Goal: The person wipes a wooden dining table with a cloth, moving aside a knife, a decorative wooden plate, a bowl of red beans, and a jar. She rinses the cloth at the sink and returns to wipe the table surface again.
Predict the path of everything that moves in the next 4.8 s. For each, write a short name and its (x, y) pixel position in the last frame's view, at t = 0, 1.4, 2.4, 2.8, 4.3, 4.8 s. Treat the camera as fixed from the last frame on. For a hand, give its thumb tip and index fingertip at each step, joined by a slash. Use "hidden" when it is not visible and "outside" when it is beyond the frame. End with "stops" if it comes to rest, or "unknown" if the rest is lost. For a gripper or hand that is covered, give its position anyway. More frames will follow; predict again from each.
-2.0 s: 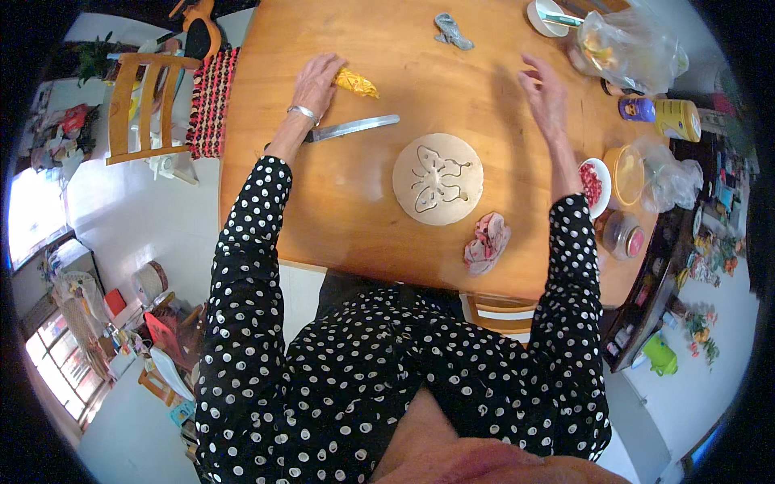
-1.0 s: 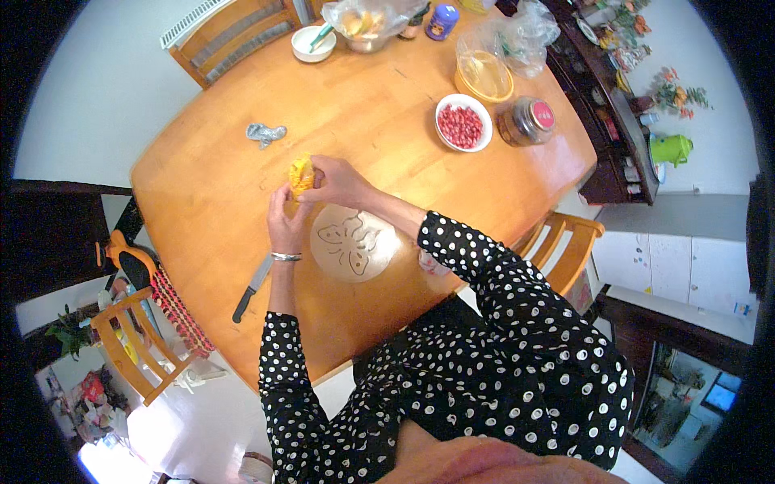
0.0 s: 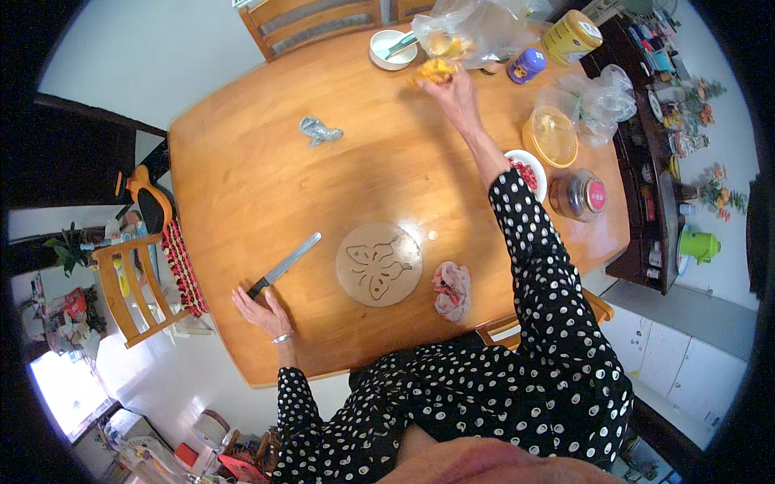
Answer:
yellow snack packet: (434, 73) (420, 48) stops
small gray-blue cloth: (320, 131) (318, 138) (350, 116) hidden hidden hidden
left hand: (266, 291)/(238, 288) (244, 282)/(223, 271) unknown
right hand: (420, 80)/(432, 70) (326, 137)/(308, 122) (309, 125)/(302, 105) (370, 84)/(367, 73) (313, 114)/(311, 109) (353, 92)/(356, 95)

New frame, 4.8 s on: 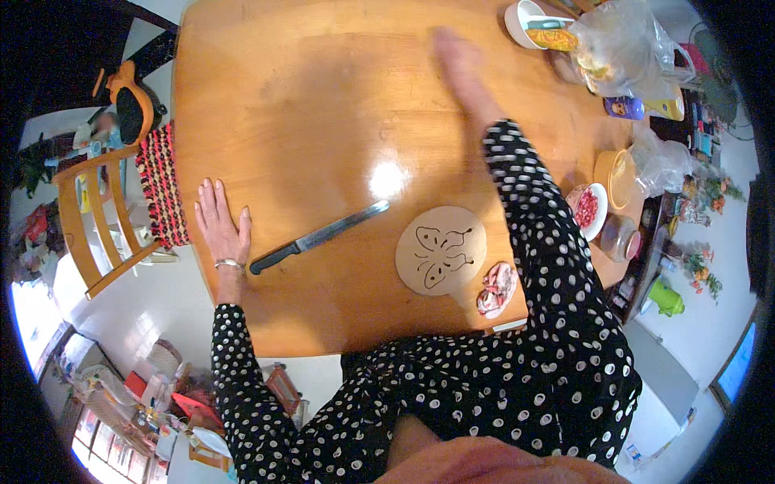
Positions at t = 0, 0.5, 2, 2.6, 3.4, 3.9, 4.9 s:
right hand: (437, 37)/(435, 40) (450, 15)/(451, 21) (306, 53)/(309, 54) (269, 13)/(276, 7) (205, 33)/(208, 35) (223, 13)/(229, 13) (334, 29)/(343, 27)

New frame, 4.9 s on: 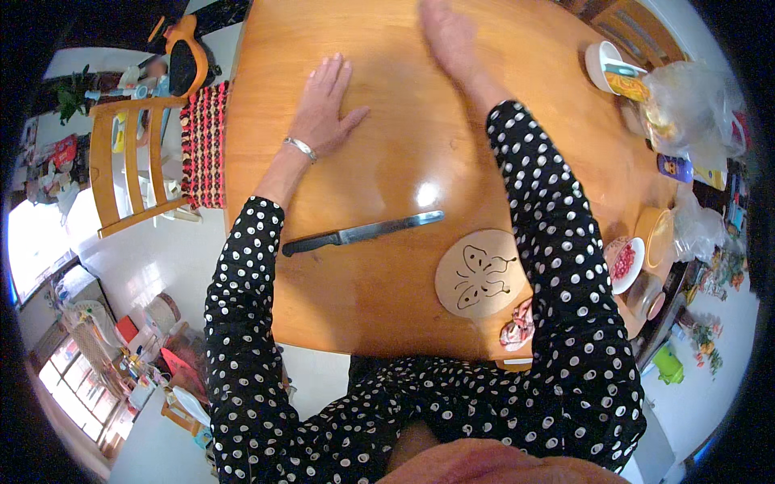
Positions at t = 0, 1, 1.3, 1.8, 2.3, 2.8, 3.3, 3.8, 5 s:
small gray-blue cloth: hidden (439, 133) (461, 128) (395, 191) (343, 275) (346, 260) (306, 268) (277, 242) (522, 113)
long knife with black handle: (361, 232) (363, 228) (365, 244) (324, 255) (258, 293) (256, 302) (243, 321) (236, 300) (352, 303)
left hand: (366, 108)/(348, 61) (368, 236)/(355, 217) (355, 257)/(350, 239) (316, 289)/(307, 276) (277, 304)/(264, 295) (275, 310)/(262, 301) (268, 326)/(254, 319) (256, 299)/(258, 301) (333, 327)/(328, 315)
right hand: (417, 26)/(426, 27) (459, 130)/(461, 120) (480, 131)/(489, 124) (417, 188)/(415, 180) (378, 235)/(377, 230) (374, 230)/(373, 223) (366, 183)/(355, 169) (300, 212)/(287, 206) (511, 141)/(508, 130)

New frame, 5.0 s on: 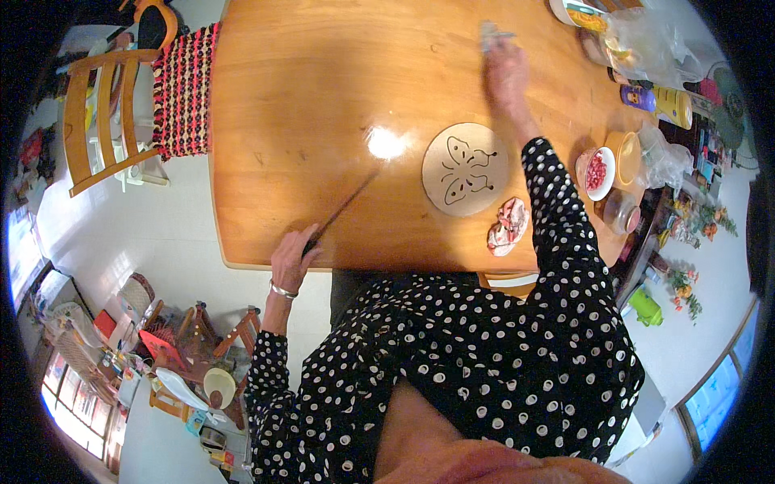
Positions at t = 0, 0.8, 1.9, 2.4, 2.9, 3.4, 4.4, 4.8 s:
small gray-blue cloth: (493, 36) outside hidden (264, 15) (379, 38) (436, 46) (401, 76) (375, 67)
long knife with black handle: (337, 214) (358, 212) (358, 212) (358, 212) (358, 212) (360, 209) (204, 266) (197, 291)
left hand: (316, 249)/(311, 235) (329, 208)/(320, 170) (292, 176)/(262, 136) (285, 167)/(256, 129) (273, 157)/(248, 123) (334, 227)/(328, 207) (222, 277)/(214, 281) (219, 297)/(212, 302)
right hand: (484, 59)/(480, 51) outside outside (306, 14)/(301, 4) (412, 53)/(405, 33) (467, 68)/(457, 49) (386, 100)/(383, 92) (358, 82)/(361, 82)

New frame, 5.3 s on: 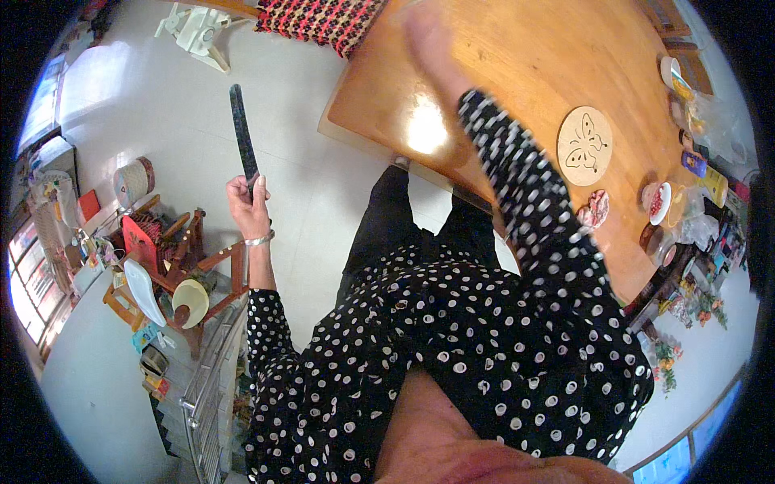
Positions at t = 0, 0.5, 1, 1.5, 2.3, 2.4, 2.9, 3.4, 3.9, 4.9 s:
small gray-blue cloth: (522, 53) (493, 78) (473, 87) (505, 126) (543, 181) (546, 183) (572, 181) (520, 146) (525, 124) (532, 79)
long knife with black handle: (247, 148) (325, 96) (391, 29) (271, 89) (523, 44) (539, 52) (560, 48) stops
round wooden plate with butterfly cutout: (585, 145) (585, 145) (585, 145) (585, 145) (585, 145) (585, 145) (582, 147) (549, 89) (472, 75) (413, 79)
left hand: (261, 178)/(248, 180) (318, 130)/(305, 125) (352, 59)/(342, 43) (261, 127)/(249, 116) (440, 38)/(449, 18) (449, 42)/(460, 21) (539, 126)/(527, 109) (474, 66)/(463, 61) (372, 77)/(366, 73) (321, 113)/(318, 110)
right hand: (420, 17)/(416, 19) (510, 67)/(496, 61) (455, 116)/(465, 86) (445, 22)/(457, 3) (524, 200)/(544, 178) (528, 199)/(548, 179) (592, 181)/(592, 171) (505, 164)/(520, 137) (515, 132)/(531, 112) (515, 54)/(525, 33)

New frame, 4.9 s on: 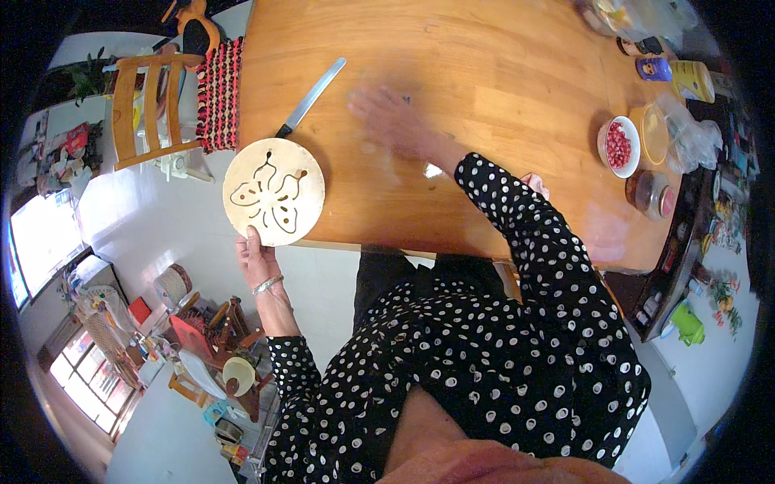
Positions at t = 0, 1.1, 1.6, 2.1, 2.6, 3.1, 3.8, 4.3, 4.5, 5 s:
small gray-blue cloth: (403, 102) (486, 110) (485, 112) (540, 164) (578, 209) (453, 128) (489, 130) (513, 133) (522, 135) (442, 157)
round wooden plate with butterfly cutout: (274, 191) (283, 180) (284, 179) (291, 173) (302, 169) (283, 189) (273, 210) (256, 218) (254, 224) (251, 230)
left hand: (248, 229)/(249, 225) (243, 209)/(246, 202) (246, 208)/(249, 201) (248, 196)/(251, 191) (256, 191)/(259, 187) (247, 219)/(250, 217) (252, 245)/(254, 240) (240, 256)/(242, 250) (241, 259)/(242, 252) (244, 266)/(246, 262)
right hand: (375, 90)/(371, 66) (469, 106)/(486, 84) (452, 104)/(467, 75) (571, 186)/(587, 179) (560, 182)/(581, 174) (422, 133)/(422, 104) (412, 95)/(408, 75) (385, 194)/(370, 176) (496, 148)/(502, 120) (441, 190)/(434, 160)

